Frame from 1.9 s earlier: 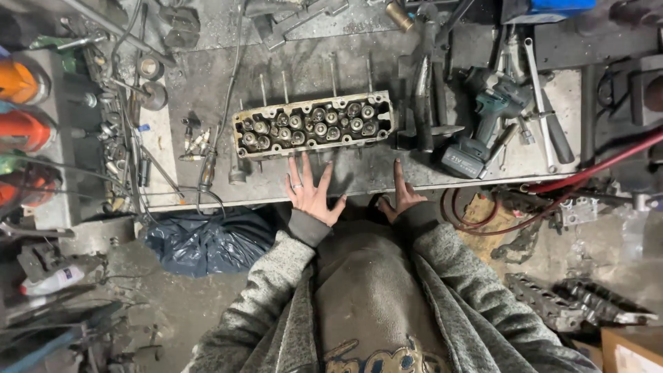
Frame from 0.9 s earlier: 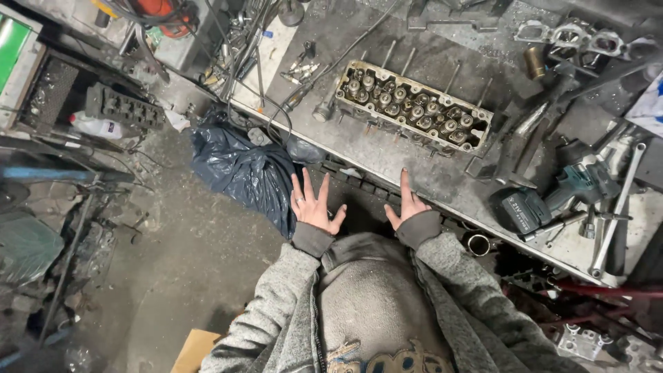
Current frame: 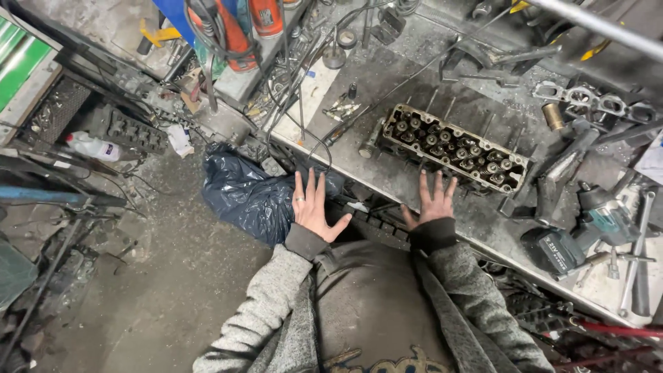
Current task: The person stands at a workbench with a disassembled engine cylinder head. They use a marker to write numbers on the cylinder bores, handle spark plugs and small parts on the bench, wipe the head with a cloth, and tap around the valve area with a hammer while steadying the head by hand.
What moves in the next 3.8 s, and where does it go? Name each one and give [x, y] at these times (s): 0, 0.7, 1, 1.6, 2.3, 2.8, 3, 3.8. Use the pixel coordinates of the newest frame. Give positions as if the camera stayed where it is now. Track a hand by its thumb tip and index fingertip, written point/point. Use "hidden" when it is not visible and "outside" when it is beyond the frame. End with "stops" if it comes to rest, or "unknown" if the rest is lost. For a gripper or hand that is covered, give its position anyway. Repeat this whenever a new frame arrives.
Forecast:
long steel socket: hidden hidden hidden hidden outside [638, 190] [620, 192] [299, 292]
left hand: [350, 217]/[321, 175] [527, 197]/[551, 141] [593, 186]/[629, 125] outside outside outside [650, 194]/[634, 163] [304, 273]/[288, 261]
right hand: [404, 206]/[425, 171] [548, 213]/[604, 198] [595, 190]/[657, 175] outside outside [644, 215]/[659, 194] [648, 241]/outside [364, 221]/[351, 182]

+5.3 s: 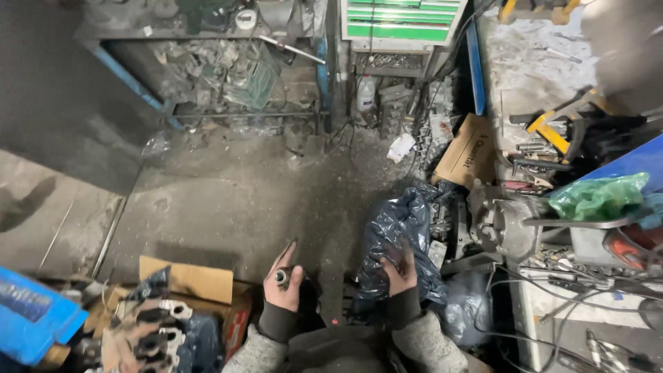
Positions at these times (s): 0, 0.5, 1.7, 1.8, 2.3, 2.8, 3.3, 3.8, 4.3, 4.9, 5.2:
long steel socket: [282, 278] [328, 258] [311, 301] [289, 306] [377, 369] hidden hidden hidden outside outside outside
dark green cloth: [202, 12] [202, 12] [385, 131] [366, 149] outside outside outside outside outside outside outside
left hand: [301, 266]/[292, 244] [348, 259]/[341, 239] [320, 296]/[315, 278] [308, 297]/[307, 282] outside unknown
right hand: [385, 261]/[402, 238] [405, 250]/[421, 229] [348, 155]/[352, 133] [347, 169]/[350, 148] outside outside outside outside unknown

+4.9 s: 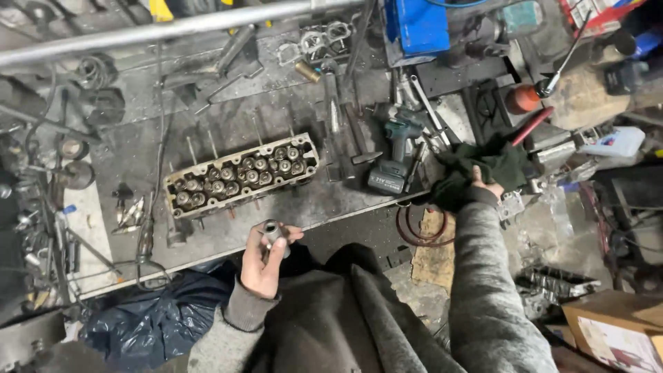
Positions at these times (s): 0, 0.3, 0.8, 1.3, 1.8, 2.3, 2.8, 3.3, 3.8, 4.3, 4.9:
long steel socket: [271, 230] [304, 178] [365, 144] [358, 133] [355, 136] [306, 145] [276, 143] [264, 140] [265, 134] [260, 141] [289, 137]
dark green cloth: [479, 171] [465, 167] [461, 164] [522, 69] [463, 72] stops
black-handled ball-peen hammer: [443, 126] [443, 126] [443, 126] [443, 126] [443, 126] [443, 126] [427, 127] [413, 128] [404, 122] [431, 98] [318, 136]
left hand: [280, 239]/[281, 225] [315, 187]/[314, 176] [374, 153]/[370, 140] [369, 140]/[363, 130] [365, 141]/[359, 130] [324, 144]/[308, 130] [285, 146]/[272, 135] [275, 147]/[265, 134] [276, 141]/[268, 127] [273, 146]/[262, 132] [292, 143]/[285, 128]
right hand: [474, 165]/[489, 170] [438, 160]/[467, 166] [448, 160]/[455, 142] [549, 65]/[547, 48] [454, 100]/[455, 86] [421, 121]/[420, 117] [404, 125]/[405, 128] [401, 140]/[404, 144] [389, 138]/[389, 141] [405, 106]/[400, 118] [312, 150]/[325, 149]

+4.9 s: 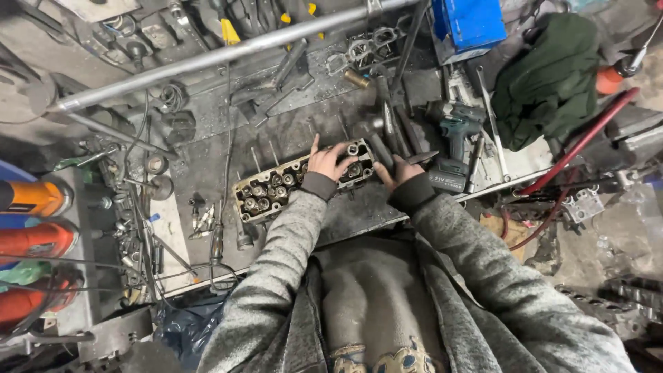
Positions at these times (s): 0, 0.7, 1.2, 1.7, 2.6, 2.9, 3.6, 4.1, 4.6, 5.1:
long steel socket: [352, 151] [351, 153] [342, 151] [343, 152] [343, 139] [329, 146] [318, 161] [322, 161] [316, 156] [322, 164]
black-handled ball-peen hammer: [382, 151] [383, 146] [376, 161] [355, 172] [360, 162] [377, 164] [312, 181] [307, 187] [337, 171] [308, 181]
left hand: [355, 157]/[349, 143] [357, 159]/[350, 143] [351, 153]/[343, 138] [350, 157]/[339, 142] [351, 155]/[341, 141] [339, 157]/[331, 145] [325, 169]/[313, 156] [328, 172]/[319, 159] [324, 167]/[314, 155] [328, 172]/[317, 161]
right hand: [375, 165]/[388, 163] [383, 148]/[394, 143] [381, 168]/[392, 157] [361, 176]/[380, 174] [369, 174]/[387, 166] [380, 173]/[394, 174] [336, 183]/[352, 178] [356, 175]/[372, 162] [357, 178]/[371, 174] [338, 180]/[353, 175]

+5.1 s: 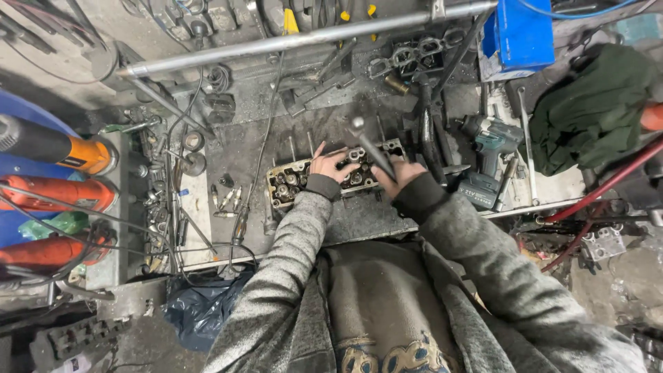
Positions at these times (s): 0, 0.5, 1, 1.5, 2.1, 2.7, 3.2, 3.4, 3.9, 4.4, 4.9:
long steel socket: [354, 156] [346, 160] [346, 151] [341, 170] [343, 144] [307, 152] [315, 164] [315, 162] [317, 160] [319, 150] [321, 160]
black-handled ball-peen hammer: [374, 151] [382, 160] [370, 154] [365, 176] [399, 143] [364, 154] [333, 168] [332, 166] [331, 154] [345, 157] [347, 150]
left hand: [359, 165]/[349, 154] [355, 163]/[347, 151] [351, 162]/[340, 152] [358, 165]/[349, 155] [350, 153]/[339, 144] [315, 160]/[305, 155] [325, 168]/[314, 157] stops
right hand: [377, 169]/[390, 167] [380, 175]/[393, 164] [370, 173]/[382, 172] [377, 181]/[391, 172] [395, 160]/[406, 163] [362, 172]/[369, 171] [337, 182]/[350, 177] [338, 183]/[350, 177] [332, 168]/[345, 165] [344, 177]/[359, 167] [344, 166]/[358, 167]

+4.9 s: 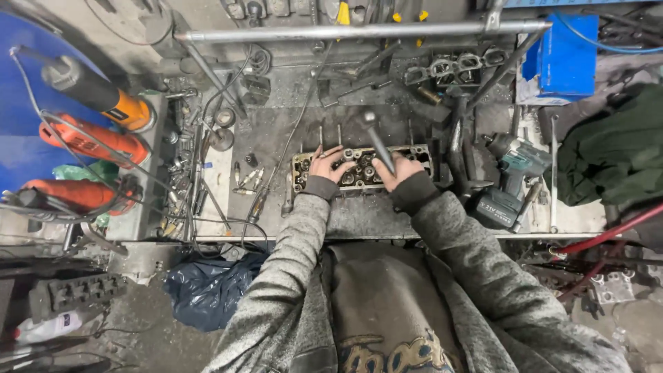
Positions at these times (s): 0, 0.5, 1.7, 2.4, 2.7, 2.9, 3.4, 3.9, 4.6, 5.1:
long steel socket: [349, 154] [347, 152] [309, 156] [315, 155] [311, 159] [313, 159] [304, 153] [299, 165] [303, 162] [295, 164]
black-handled ball-peen hammer: [380, 147] [424, 78] [361, 158] [331, 160] [451, 31] [327, 167] [354, 144] [340, 163] [313, 133] [340, 164]
left hand: [355, 161]/[346, 151] [354, 163]/[344, 153] [317, 161]/[306, 152] [320, 163]/[311, 152] [316, 165]/[305, 153] [317, 160]/[305, 150] [315, 161]/[307, 150] [307, 169]/[294, 161] [309, 171]/[300, 162] [303, 160]/[292, 155]
right hand: [376, 162]/[387, 166] [405, 122]/[411, 129] [357, 173]/[367, 176] [334, 177]/[347, 172] [369, 95]/[367, 87] [339, 177]/[341, 164] [347, 163]/[358, 164] [338, 179]/[348, 183] [315, 161]/[324, 156] [323, 179]/[332, 169]

